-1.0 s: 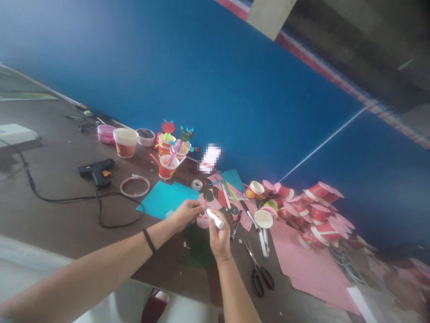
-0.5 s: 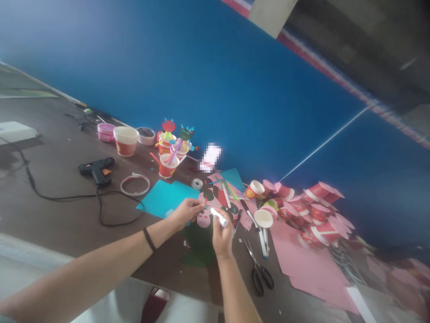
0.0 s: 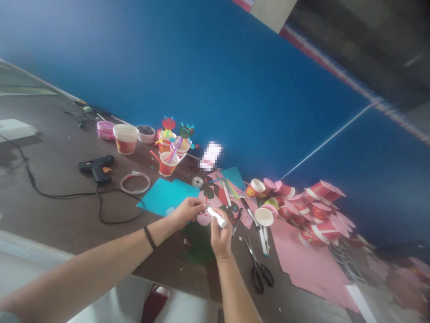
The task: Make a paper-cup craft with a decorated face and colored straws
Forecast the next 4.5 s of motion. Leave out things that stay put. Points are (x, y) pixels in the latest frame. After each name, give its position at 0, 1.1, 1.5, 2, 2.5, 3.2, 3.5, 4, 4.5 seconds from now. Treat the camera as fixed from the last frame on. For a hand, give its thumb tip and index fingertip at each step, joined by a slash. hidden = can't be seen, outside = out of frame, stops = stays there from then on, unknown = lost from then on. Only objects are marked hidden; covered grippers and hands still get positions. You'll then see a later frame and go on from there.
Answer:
white glue stick: (216, 217) (218, 216) (217, 216) (214, 217) (214, 217) (211, 216) (210, 217) (209, 220) (207, 225)
left hand: (209, 205)/(205, 212) (201, 215)/(201, 186) (203, 212)/(198, 184) (200, 213)/(197, 185) (198, 212)/(197, 187) (198, 207)/(195, 184) (199, 215)/(198, 186) (200, 212)/(198, 186) (201, 215)/(200, 188)
right hand: (215, 217)/(213, 210) (218, 215)/(217, 213) (217, 217)/(216, 214) (214, 219)/(213, 215) (215, 219)/(214, 215) (212, 219)/(210, 209) (210, 220)/(208, 213) (207, 222)/(205, 215) (202, 227)/(198, 214)

